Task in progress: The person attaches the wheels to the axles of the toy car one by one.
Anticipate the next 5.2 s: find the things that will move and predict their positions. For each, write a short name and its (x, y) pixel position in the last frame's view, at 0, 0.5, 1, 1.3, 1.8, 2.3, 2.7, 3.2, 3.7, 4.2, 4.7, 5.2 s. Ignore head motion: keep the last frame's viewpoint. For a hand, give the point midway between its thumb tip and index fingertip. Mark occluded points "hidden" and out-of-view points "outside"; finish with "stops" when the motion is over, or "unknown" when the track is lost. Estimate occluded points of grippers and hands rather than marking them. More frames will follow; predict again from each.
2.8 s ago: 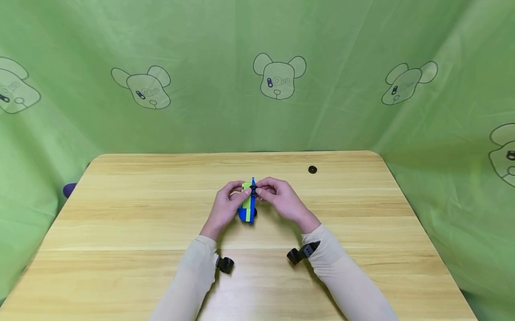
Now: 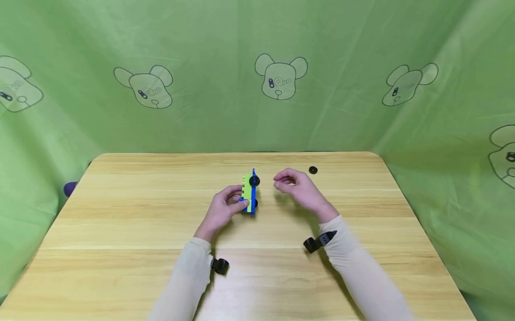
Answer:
black toy wheel: (313, 169) (313, 169) (313, 169) (313, 169) (313, 170) (315, 171) (317, 173) (312, 178) (306, 184) (297, 190) (290, 195) (281, 200)
right hand: (287, 181) (320, 175) (328, 170) (326, 168) (323, 169) (325, 171) (327, 173) (322, 178) (316, 185) (307, 190) unknown

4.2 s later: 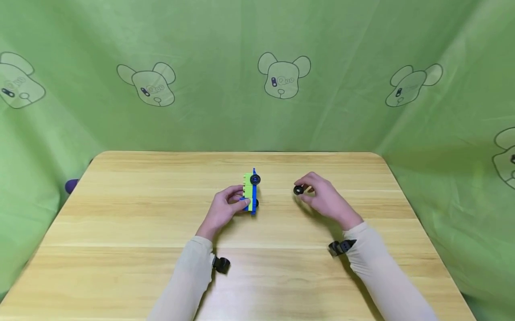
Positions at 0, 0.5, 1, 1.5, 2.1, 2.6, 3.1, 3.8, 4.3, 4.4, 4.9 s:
black toy wheel: (299, 190) (291, 195) (283, 200) (272, 205) (263, 207) (261, 207) stops

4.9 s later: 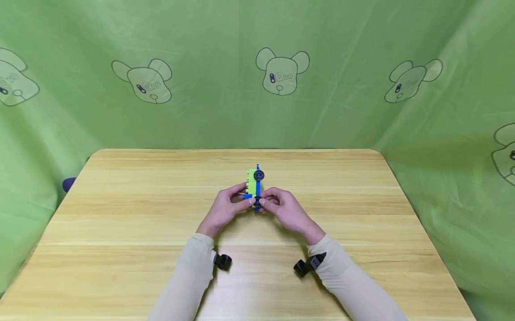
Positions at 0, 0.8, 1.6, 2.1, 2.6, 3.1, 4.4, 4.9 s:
blue and green toy car: (253, 188) (255, 189) (256, 193) (257, 195) (256, 194) (255, 190) (251, 173) (251, 168)
black toy wheel: (259, 176) (261, 177) (267, 186) (269, 193) (267, 200) (266, 200) (261, 181) (262, 175)
black toy wheel: (257, 202) (257, 203) (253, 207) (250, 210) (241, 204) (240, 199) (238, 182) (241, 176)
left hand: (264, 191) (263, 191) (262, 193) (260, 194) (256, 188) (254, 183) (251, 170) (251, 166)
right hand: (272, 200) (273, 201) (281, 179) (279, 184) (279, 191) (280, 192) (278, 172) (278, 167)

